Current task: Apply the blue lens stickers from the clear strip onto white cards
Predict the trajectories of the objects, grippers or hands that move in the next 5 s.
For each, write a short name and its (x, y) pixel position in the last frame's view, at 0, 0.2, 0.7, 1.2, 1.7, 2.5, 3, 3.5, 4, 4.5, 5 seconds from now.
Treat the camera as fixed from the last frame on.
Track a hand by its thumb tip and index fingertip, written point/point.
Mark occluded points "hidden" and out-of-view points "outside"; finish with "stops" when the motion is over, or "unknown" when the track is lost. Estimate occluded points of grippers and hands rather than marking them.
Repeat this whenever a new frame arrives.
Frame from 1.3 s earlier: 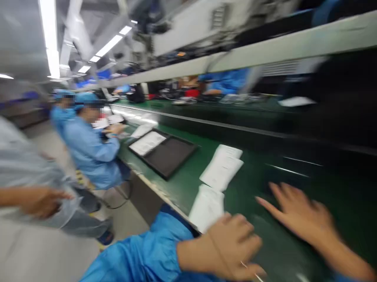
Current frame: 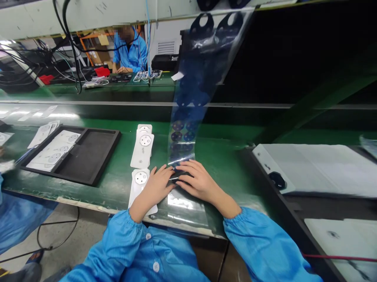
clear strip of blue stickers: (190, 110) (191, 105) (163, 135) stops
blue lens sticker: hidden (175, 168) (169, 175) (165, 180) (139, 176) stops
left hand: (174, 184)/(177, 173) (174, 187)/(178, 173) (167, 180)/(167, 181) (161, 190)/(159, 185) (154, 218)/(149, 200) (148, 214)/(147, 200) stops
right hand: (179, 181)/(179, 180) (181, 183)/(182, 186) (181, 175)/(174, 177) (169, 174)/(169, 172) (139, 171)/(143, 173) (141, 176)/(143, 177) (142, 175)/(143, 177) (143, 175)/(143, 177) (143, 175)/(143, 178) (143, 175)/(143, 178) (142, 177)/(147, 176)

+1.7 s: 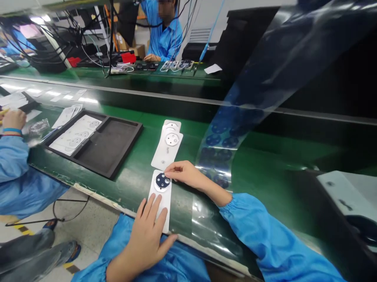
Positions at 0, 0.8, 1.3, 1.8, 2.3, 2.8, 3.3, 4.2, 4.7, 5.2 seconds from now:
white card with camera cutout: (160, 199) (160, 199) (160, 199) (160, 199) (160, 199) (160, 199) (160, 199) (160, 234) outside (286, 218)
blue lens sticker: (163, 181) (161, 183) (161, 182) (161, 182) (161, 182) (161, 182) (161, 183) (166, 212) outside (280, 196)
left hand: (174, 232)/(169, 210) (165, 224)/(166, 208) (163, 222)/(166, 208) (164, 223)/(166, 207) (164, 222)/(166, 208) (163, 222)/(166, 208) (163, 222)/(166, 207) (156, 261)/(171, 257) (169, 225)/(174, 213) (147, 223)/(164, 223)
right hand: (163, 175)/(165, 176) (163, 179)/(163, 181) (164, 179)/(164, 180) (164, 179)/(164, 181) (164, 179)/(164, 181) (165, 179)/(164, 181) (163, 181)/(168, 180) (160, 267)/(150, 248) outside (303, 230)/(304, 237)

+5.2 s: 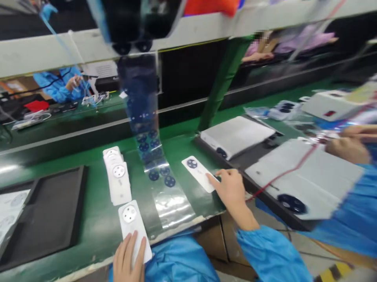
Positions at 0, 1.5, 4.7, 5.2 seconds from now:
white card with camera cutout: (201, 174) (192, 176) stops
clear strip of blue stickers: (144, 121) (147, 137) (137, 129) (137, 129)
left hand: (134, 259)/(145, 244) (184, 237)/(169, 211) unknown
right hand: (209, 175)/(214, 178) (155, 182)/(153, 185) (143, 185)/(144, 182) (142, 184)/(147, 187)

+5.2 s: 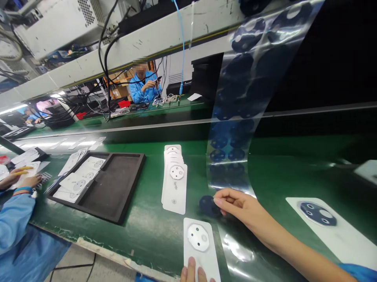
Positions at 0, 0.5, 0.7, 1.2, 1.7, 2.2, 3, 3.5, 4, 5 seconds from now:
white card with camera cutout: (200, 251) (200, 251) (200, 251) (200, 251) (200, 251) (200, 251) (200, 251) (200, 251) (200, 259) outside
blue lens sticker: (210, 206) (208, 208) (206, 211) (200, 236) (200, 236) (200, 237) (200, 237) (201, 236) (197, 234) (352, 214)
right hand: (212, 197)/(214, 203) (211, 201)/(213, 207) (208, 203)/(210, 208) (199, 225)/(203, 230) (201, 226)/(202, 232) (200, 226)/(202, 231) (201, 226)/(200, 229) (197, 226)/(197, 204) (196, 216)/(199, 220) outside

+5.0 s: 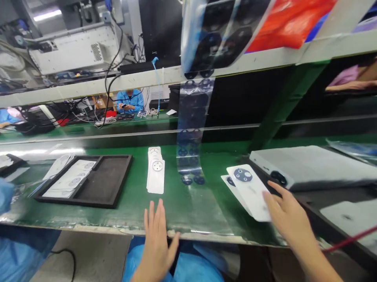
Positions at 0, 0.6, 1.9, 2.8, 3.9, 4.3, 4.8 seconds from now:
white card with camera cutout: (156, 175) (156, 175) (156, 175) (156, 175) (167, 213) (166, 209) (166, 209)
clear strip of blue stickers: (192, 129) (193, 128) (194, 132) (192, 149) stops
blue lens sticker: hidden hidden hidden (180, 205) (180, 183) (173, 197) (173, 198)
left hand: (172, 232)/(164, 210) (208, 225)/(201, 198) (191, 209)/(180, 192) (182, 212)/(182, 210) (157, 229)/(163, 213) (182, 228)/(173, 212) (173, 228)/(172, 215)
right hand: (260, 191)/(263, 181) (183, 177)/(182, 165) (197, 178)/(190, 191) (180, 194)/(184, 198) (181, 177)/(182, 181) (175, 193)/(175, 195) (175, 193)/(176, 196)

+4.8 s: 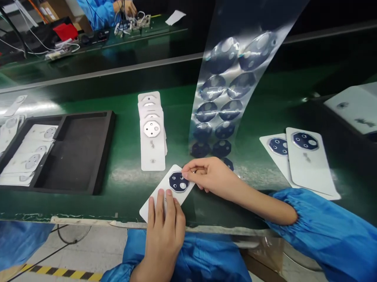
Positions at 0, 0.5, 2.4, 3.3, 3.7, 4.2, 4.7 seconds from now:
white card with camera cutout: (168, 195) (168, 195) hidden (323, 152) outside stops
white card with camera cutout: (153, 144) (153, 144) (153, 144) (150, 148) (158, 179) (167, 191) (181, 214)
clear strip of blue stickers: (224, 94) (224, 94) (224, 94) (224, 94) (224, 94) (228, 26) (234, 25)
blue lens sticker: (178, 182) (179, 181) hidden (308, 127) (316, 131) (331, 138) (331, 138)

